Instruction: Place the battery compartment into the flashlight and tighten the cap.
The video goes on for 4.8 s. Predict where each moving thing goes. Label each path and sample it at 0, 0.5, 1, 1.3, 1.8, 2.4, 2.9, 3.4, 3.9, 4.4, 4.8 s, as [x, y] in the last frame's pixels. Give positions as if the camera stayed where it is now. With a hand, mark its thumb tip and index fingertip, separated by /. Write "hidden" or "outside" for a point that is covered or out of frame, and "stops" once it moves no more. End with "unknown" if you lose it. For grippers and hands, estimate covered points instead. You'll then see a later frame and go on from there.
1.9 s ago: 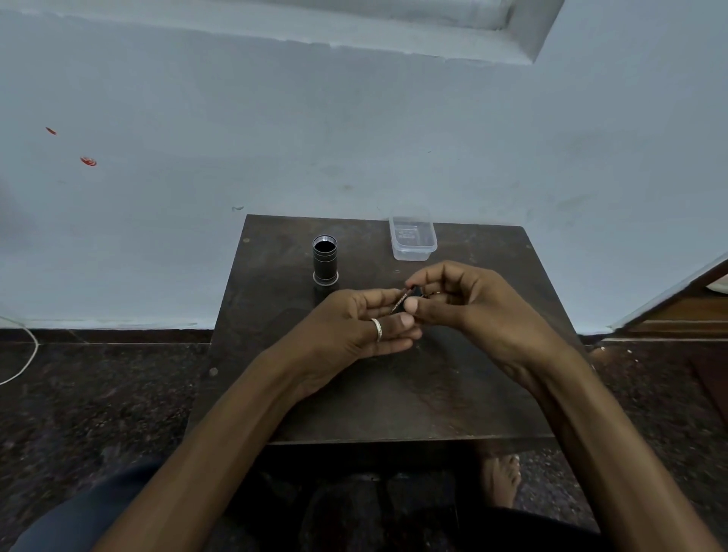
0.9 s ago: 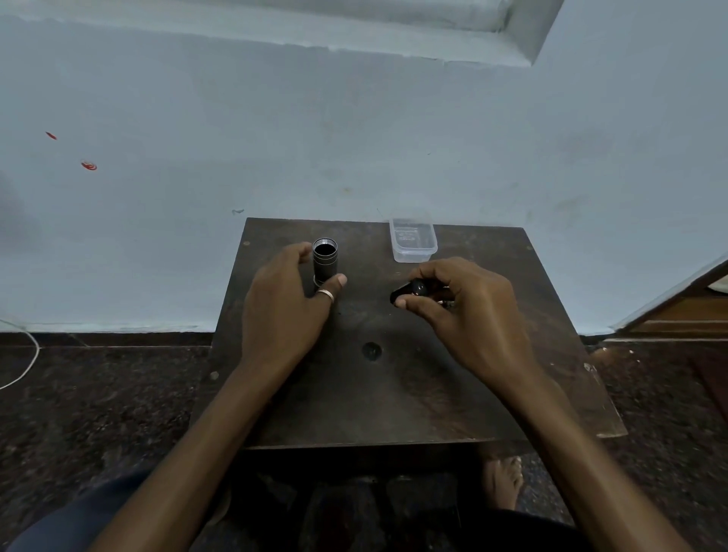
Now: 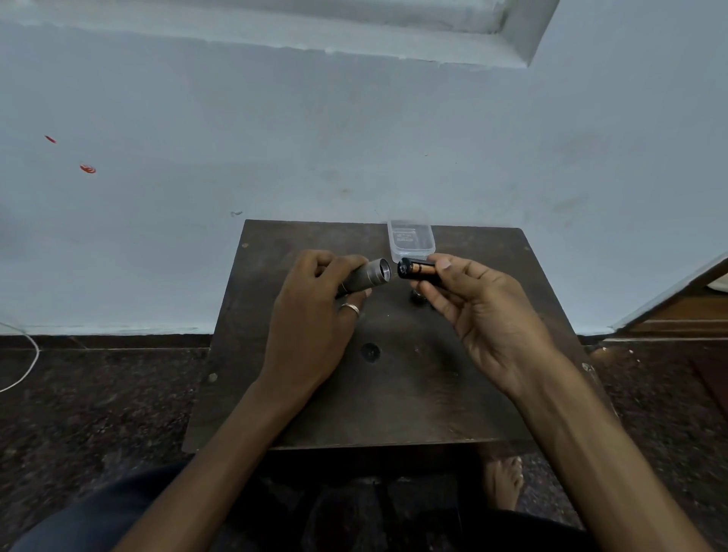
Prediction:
silver metal flashlight: [356, 279] [366, 289] [352, 279] [354, 273] [355, 272] [353, 286] [358, 290] stops
silver flashlight tail cap: [417, 296] [417, 296] [417, 296] [421, 290] [420, 267] [410, 272] [401, 286] [399, 289] [408, 292] [411, 290] [404, 287]
left hand: [362, 294]/[362, 260] [374, 301]/[372, 267] [365, 290]/[361, 261] [373, 282]/[369, 254] [375, 285]/[369, 256] [365, 300]/[355, 272] [361, 303]/[360, 277] [361, 302]/[363, 280] [371, 306]/[371, 280] [374, 304]/[374, 280] [369, 303]/[369, 276]
right hand: [439, 264]/[425, 261] [408, 275]/[411, 258] [450, 286]/[443, 271] [426, 301]/[418, 285] [418, 273]/[416, 257] [412, 283]/[410, 258] [400, 302]/[397, 271] [401, 284]/[396, 285] [413, 253]/[411, 319] [413, 255]/[413, 285] [408, 289]/[406, 290]

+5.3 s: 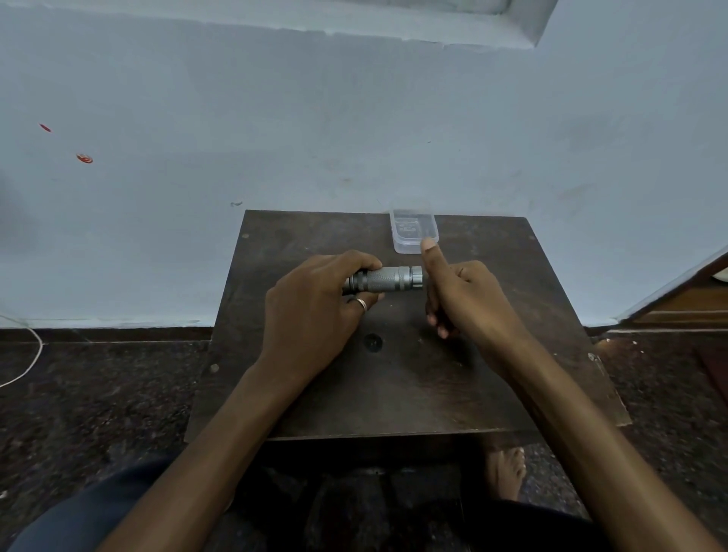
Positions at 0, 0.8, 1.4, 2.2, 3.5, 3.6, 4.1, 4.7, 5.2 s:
silver metal flashlight: [370, 280] [366, 279] [376, 261] [377, 260] [378, 262] [377, 257] [380, 263] [382, 263] [383, 257]
silver flashlight tail cap: [417, 277] [410, 277] [426, 258] [423, 264] [425, 266] [423, 259] [426, 267] [428, 266] [424, 256]
left hand: [378, 292]/[378, 267] [370, 291]/[372, 264] [348, 238]/[355, 262] [349, 247]/[353, 247] [350, 245]/[355, 247] [346, 244]/[353, 246] [350, 247]/[355, 247] [356, 252]/[359, 248] [359, 256]/[353, 247]
right hand: [426, 237]/[433, 312] [427, 238]/[409, 294] [417, 273]/[413, 248] [422, 246]/[419, 286] [427, 240]/[424, 293] [423, 247]/[416, 272] [427, 241]/[420, 293] [426, 242]/[422, 290] [420, 245]/[423, 248]

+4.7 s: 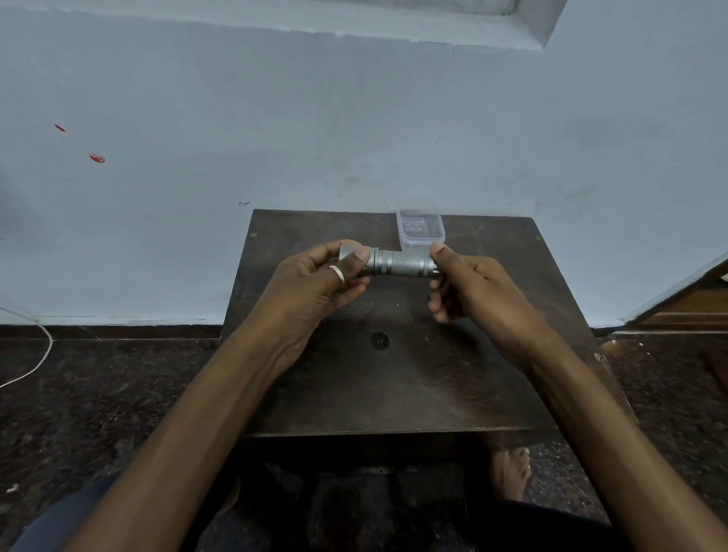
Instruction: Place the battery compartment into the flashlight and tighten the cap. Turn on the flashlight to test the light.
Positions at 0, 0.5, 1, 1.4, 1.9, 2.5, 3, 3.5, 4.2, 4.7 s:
silver metal flashlight: [390, 262] [391, 256] [404, 267] [431, 255] [446, 258] [460, 253] [453, 252] [450, 255] [433, 240] [444, 236]
silver flashlight tail cap: [436, 265] [432, 255] [445, 254] [474, 241] [487, 246] [503, 238] [496, 236] [491, 238] [473, 255] [484, 251]
left hand: [365, 251]/[367, 247] [368, 255]/[361, 246] [389, 281]/[375, 258] [274, 202]/[306, 226] [267, 208]/[320, 231] [268, 209]/[318, 230] [260, 207]/[311, 223] [265, 209]/[313, 226] [268, 211]/[313, 226] [264, 206]/[312, 222]
right hand: [434, 242]/[429, 289] [427, 245]/[430, 248] [421, 243]/[440, 247] [450, 230]/[468, 238] [465, 235]/[478, 238] [482, 232]/[508, 239] [474, 233]/[497, 239] [469, 238]/[488, 240] [437, 255]/[464, 242] [447, 249]/[476, 238]

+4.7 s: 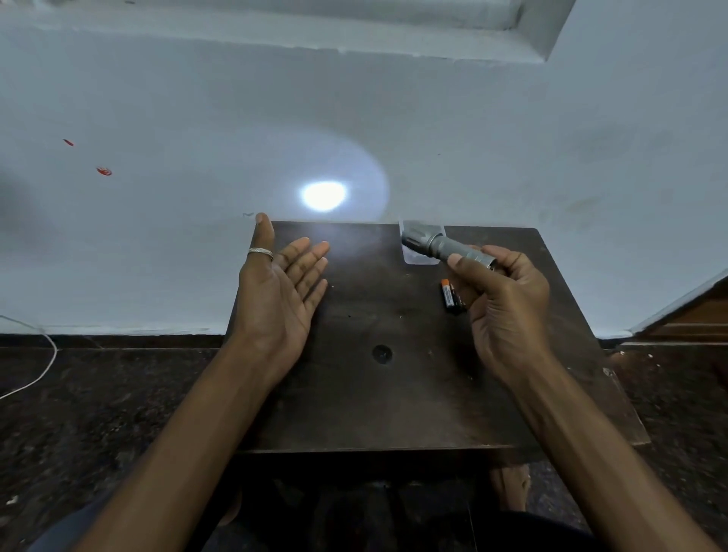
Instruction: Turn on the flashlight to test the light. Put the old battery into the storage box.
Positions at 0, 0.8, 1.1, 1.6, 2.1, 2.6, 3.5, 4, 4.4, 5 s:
silver metal flashlight: [447, 248] [437, 261] [433, 264] [399, 284] [302, 201] [273, 205] stops
silver flashlight tail cap: [488, 264] [481, 245] [477, 247] [435, 252] [311, 174] [269, 177] stops
silver battery with orange end: [447, 294] [447, 294] [447, 294] [447, 294] [447, 294] [447, 294] [446, 299] [435, 267] [427, 243] hidden
pair of yellow and black batteries: [457, 297] [457, 297] [457, 297] [457, 297] [457, 297] [457, 297] [463, 288] [476, 266] [470, 241] [415, 228]
left hand: [266, 219]/[315, 234] [264, 216]/[319, 234] [277, 218]/[325, 235] [394, 315]/[389, 281] [288, 224]/[296, 210] [271, 231]/[262, 215] [442, 298]/[455, 286] [416, 234]/[427, 216] [409, 222]/[422, 204] [399, 253]/[410, 238]
right hand: [450, 262]/[479, 250] [461, 245]/[478, 246] [456, 248]/[470, 248] [420, 267]/[431, 254] [292, 211]/[306, 213] [273, 224]/[288, 217] [463, 295]/[455, 292] [486, 269]/[477, 267] [465, 244]/[460, 240] [421, 230]/[414, 220]

